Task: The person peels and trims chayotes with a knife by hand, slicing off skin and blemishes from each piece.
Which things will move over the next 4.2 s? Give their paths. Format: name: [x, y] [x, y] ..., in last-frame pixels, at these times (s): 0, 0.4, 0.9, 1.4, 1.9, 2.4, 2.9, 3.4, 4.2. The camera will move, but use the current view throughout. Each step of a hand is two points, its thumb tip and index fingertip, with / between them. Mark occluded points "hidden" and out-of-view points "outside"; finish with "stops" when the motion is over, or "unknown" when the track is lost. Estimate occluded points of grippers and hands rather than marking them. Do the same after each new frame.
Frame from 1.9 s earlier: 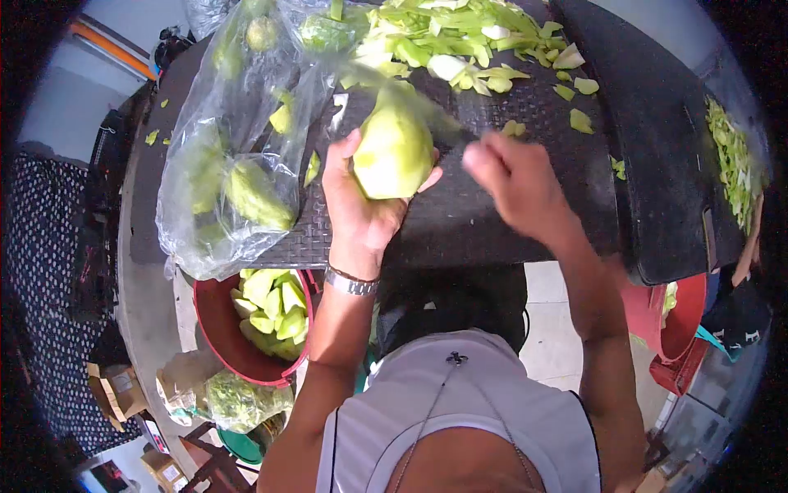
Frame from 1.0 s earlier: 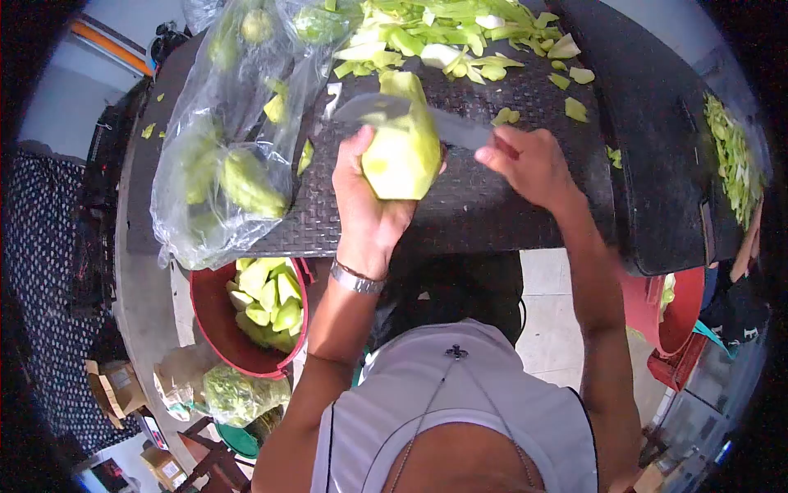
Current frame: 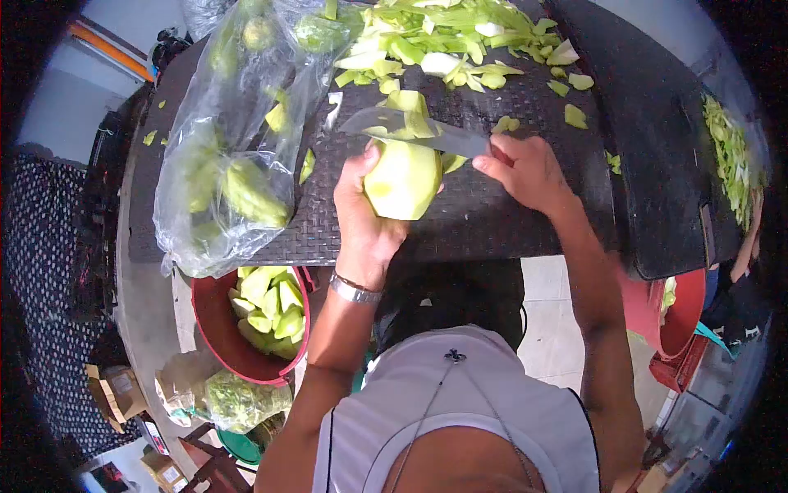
peeled pale green chayote: [403, 164] [391, 160] [405, 146] [414, 174] [417, 178] [398, 163] [404, 145] [408, 171] [408, 144]
large knife with red handle: [443, 137] [498, 75] [414, 195] [446, 147] [451, 137] [483, 89] [416, 194] [445, 148] [413, 182]
long chayote peel strip: hidden hidden hidden hidden hidden hidden hidden [428, 143] [475, 144]
left hand: [365, 148]/[397, 130] [345, 152]/[387, 129] [366, 137]/[406, 128] [371, 152]/[414, 144] [376, 151]/[418, 146] [347, 143]/[392, 126] [366, 145]/[400, 134] [367, 156]/[404, 143] [364, 149]/[403, 137]
right hand: [478, 161]/[502, 159] [515, 105]/[530, 141] [442, 226]/[483, 205] [473, 177]/[507, 174] [484, 163]/[508, 162] [506, 96]/[525, 148] [440, 223]/[484, 202] [480, 175]/[507, 172] [454, 212]/[490, 202]

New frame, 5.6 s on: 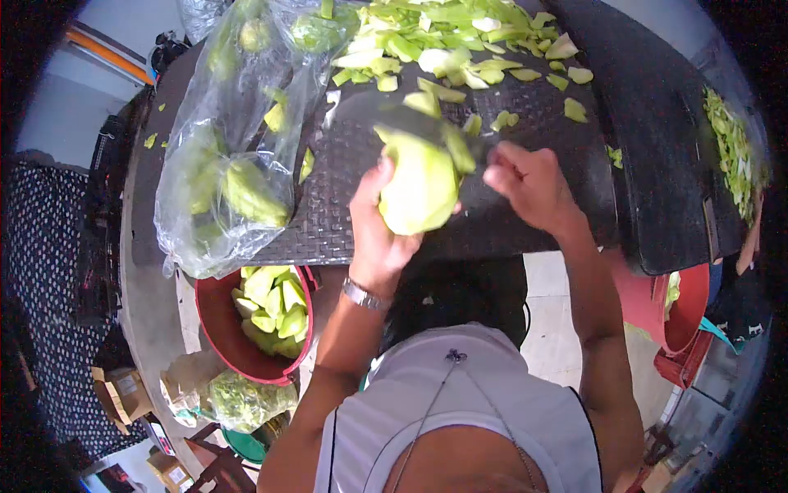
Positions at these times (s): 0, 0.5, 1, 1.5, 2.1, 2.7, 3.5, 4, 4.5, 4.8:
peeled pale green chayote: [419, 179] [421, 183] [413, 144] [420, 177] [424, 182] [416, 175] [351, 75] stops
large knife with red handle: [443, 133] [479, 87] [427, 189] [429, 162] [476, 101] [473, 115] [570, 154] stops
left hand: [371, 157]/[418, 147] [366, 168]/[423, 153] [374, 149]/[404, 137] [371, 157]/[418, 143] [365, 167]/[429, 151] [365, 167]/[425, 149] [299, 58]/[357, 44] [307, 64]/[359, 51] [300, 65]/[351, 48] [297, 65]/[348, 47]
right hand: [477, 172]/[504, 171] [506, 120]/[528, 137] [456, 224]/[493, 206] [478, 198]/[508, 188] [500, 147]/[524, 156] [491, 140]/[514, 147] [499, 162]/[531, 145] [472, 308]/[475, 310] [446, 276]/[455, 264] [416, 253]/[417, 238]

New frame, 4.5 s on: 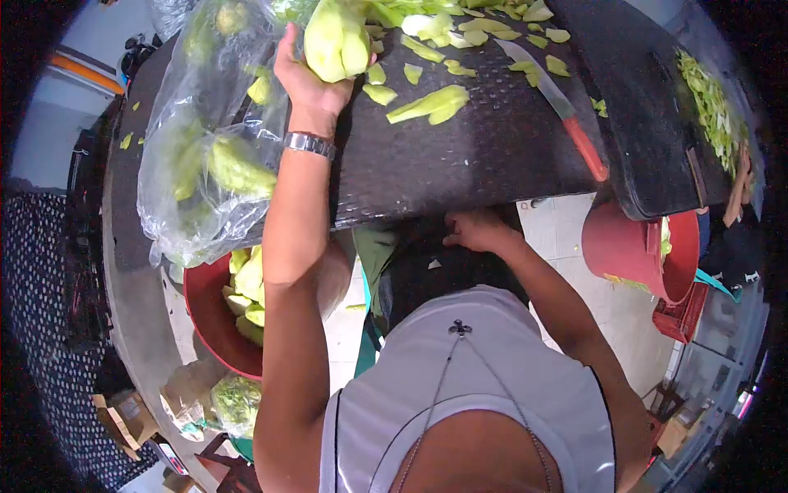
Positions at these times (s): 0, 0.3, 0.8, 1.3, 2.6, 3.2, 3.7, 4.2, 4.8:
peeled pale green chayote: [337, 39] [335, 38] [333, 39] [332, 38] [325, 35] [317, 39] [315, 47] stops
large knife with red handle: [560, 107] [560, 107] [560, 107] [560, 107] [560, 107] [563, 99] [557, 81] [507, 65] [443, 74]
long chayote peel strip: [431, 105] [431, 105] [431, 105] [431, 105] [431, 105] [431, 105] [431, 105] [431, 105] [433, 71]
left hand: [289, 27]/[338, 12] [286, 27]/[336, 11] [286, 27]/[335, 11] [290, 29]/[332, 13] [256, 31]/[320, 12] [257, 39]/[315, 11] [262, 45]/[307, 20] stops
right hand: [446, 239]/[453, 227] [412, 220]/[410, 205] [435, 221]/[434, 223] [412, 237]/[415, 230] [463, 21]/[468, 10] [574, 125]/[594, 126] [573, 97]/[589, 101] [533, 98]/[546, 97] [493, 79]/[500, 67]

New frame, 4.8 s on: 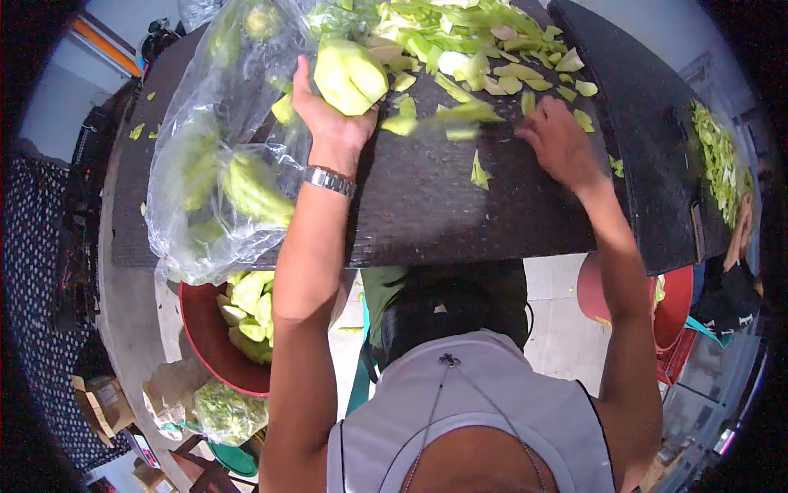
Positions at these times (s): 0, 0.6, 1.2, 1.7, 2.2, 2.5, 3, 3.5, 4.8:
peeled pale green chayote: [350, 76] [355, 74] [380, 75] [404, 80] [412, 75] [413, 94] [423, 86] [422, 94] [439, 98]
large knife with red handle: [474, 120] [534, 166] [484, 29] [415, 112] [429, 99] [437, 88] [426, 96] [497, 58] [486, 56]
left hand: [301, 60]/[347, 45] [307, 51]/[347, 41] [346, 45]/[386, 43] [373, 53]/[406, 56] [381, 52]/[413, 53] [366, 61]/[404, 52] [405, 76]/[407, 53] [381, 55]/[426, 58] [446, 101]/[449, 85]
right hand: [523, 133]/[532, 122] [561, 180]/[563, 177] [493, 61]/[501, 80] [434, 149]/[466, 113] [447, 128]/[482, 106] [454, 118]/[486, 101] [462, 117]/[481, 107] [508, 64]/[497, 109] [494, 80]/[518, 85]

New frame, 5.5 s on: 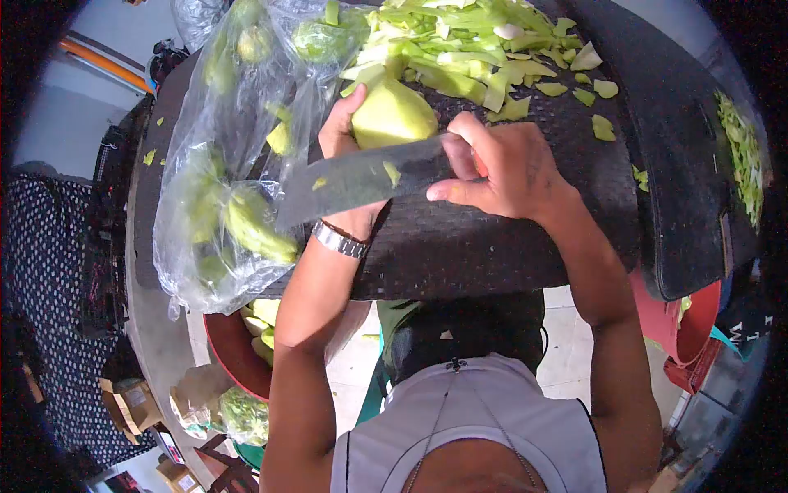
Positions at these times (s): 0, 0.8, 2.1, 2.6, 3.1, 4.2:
peeled pale green chayote: [393, 117] [396, 106] [390, 100] [390, 107] [389, 120] [414, 131]
large knife with red handle: [394, 171] [400, 150] [397, 134] [391, 157] [426, 113] [416, 108]
left hand: [357, 87]/[393, 79] [366, 87]/[394, 78] [351, 89]/[388, 78] [351, 90]/[390, 78] [342, 83]/[380, 72] [373, 98]/[399, 88]
right hand: [435, 191]/[466, 149] [436, 177]/[473, 144] [433, 164]/[467, 136] [426, 180]/[464, 148] [458, 138]/[494, 120] [449, 140]/[489, 127]

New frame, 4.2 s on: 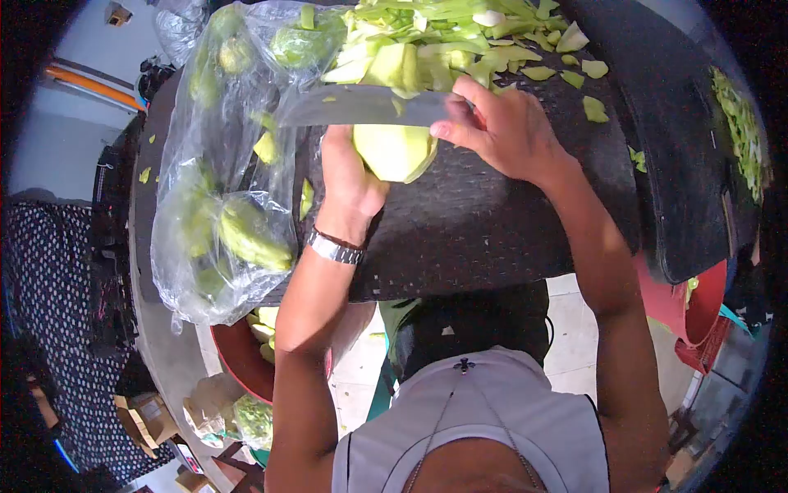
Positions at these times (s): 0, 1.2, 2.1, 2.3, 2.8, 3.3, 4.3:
peeled pale green chayote: [395, 129] [398, 128] [375, 105] [363, 101] [373, 125] [382, 119] [387, 117]
large knife with red handle: [394, 106] [465, 48] [380, 156] [396, 124] [400, 81] [447, 43] [394, 77]
left hand: [351, 100]/[376, 87] [363, 97]/[395, 86] [340, 98]/[380, 86] [320, 105]/[345, 89] [330, 104]/[377, 86] [333, 102]/[398, 79] [342, 95]/[380, 82]
right hand: [431, 135]/[472, 118] [484, 69]/[511, 71] [413, 181]/[447, 138] [434, 146]/[462, 119] [433, 113]/[464, 110] [473, 75]/[496, 76] [398, 163]/[430, 118]

